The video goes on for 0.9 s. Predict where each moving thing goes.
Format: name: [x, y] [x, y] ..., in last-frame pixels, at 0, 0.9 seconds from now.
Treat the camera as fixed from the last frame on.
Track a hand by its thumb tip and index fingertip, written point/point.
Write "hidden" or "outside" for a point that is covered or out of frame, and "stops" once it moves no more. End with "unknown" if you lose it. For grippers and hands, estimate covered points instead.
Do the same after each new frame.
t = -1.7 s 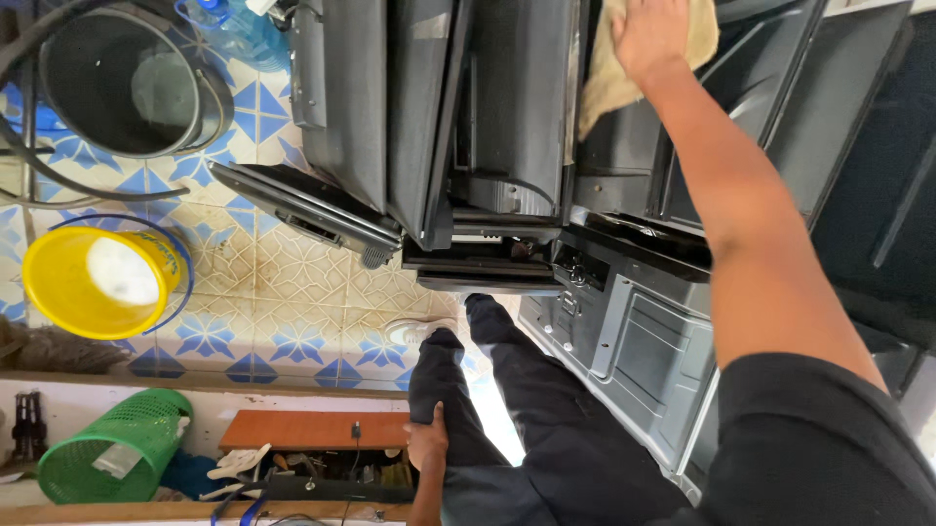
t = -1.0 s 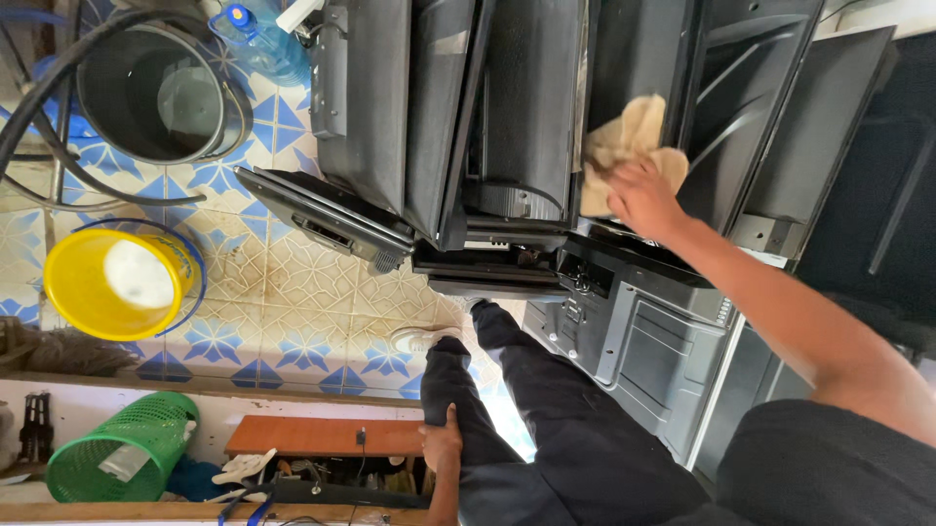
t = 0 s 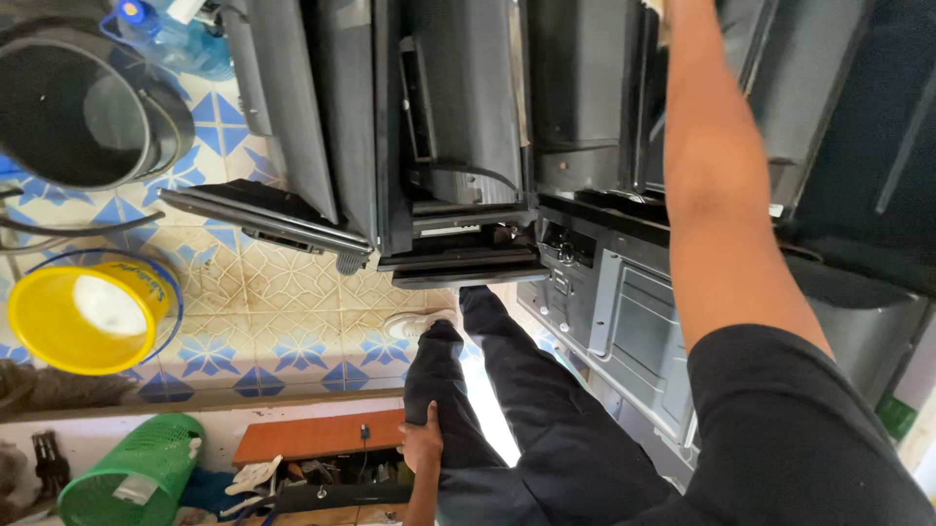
beige cleaning cloth: [654, 6] [613, 171]
right hand: outside/[634, 6] [629, 183]/[624, 169]

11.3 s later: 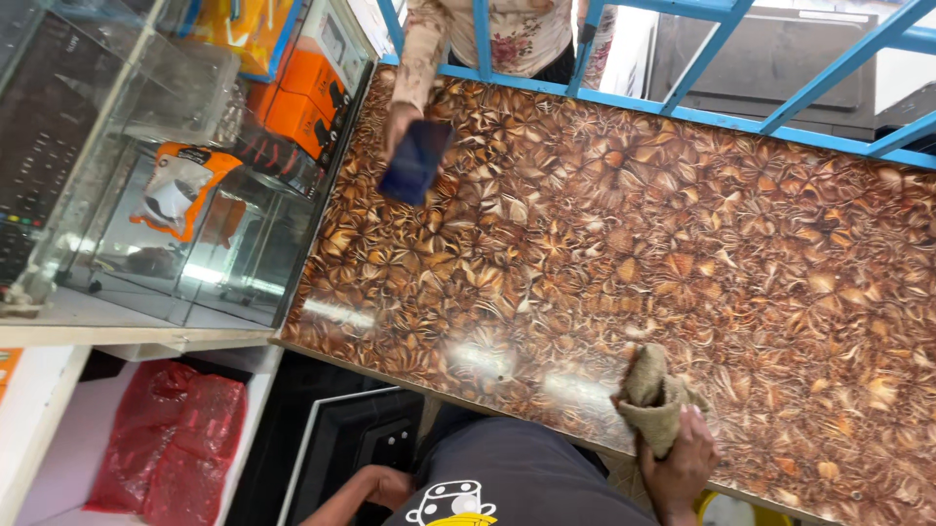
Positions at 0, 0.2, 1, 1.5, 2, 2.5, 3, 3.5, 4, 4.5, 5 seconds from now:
beige cleaning cloth: [654, 400] [657, 399] [676, 405] stops
left hand: [410, 523]/[420, 521] [396, 510]/[398, 516] [371, 455]/[384, 450] [385, 430]/[392, 435] outside [400, 456]/[398, 457] [417, 405]/[410, 414] [401, 372]/[402, 378] [405, 354]/[402, 362] stops
right hand: [646, 439]/[687, 417] [646, 439]/[688, 417] [567, 479]/[570, 470] [583, 483]/[588, 500] outside [571, 486]/[565, 482] [532, 452]/[532, 451] [524, 424]/[526, 420] [526, 430]/[529, 427] stops

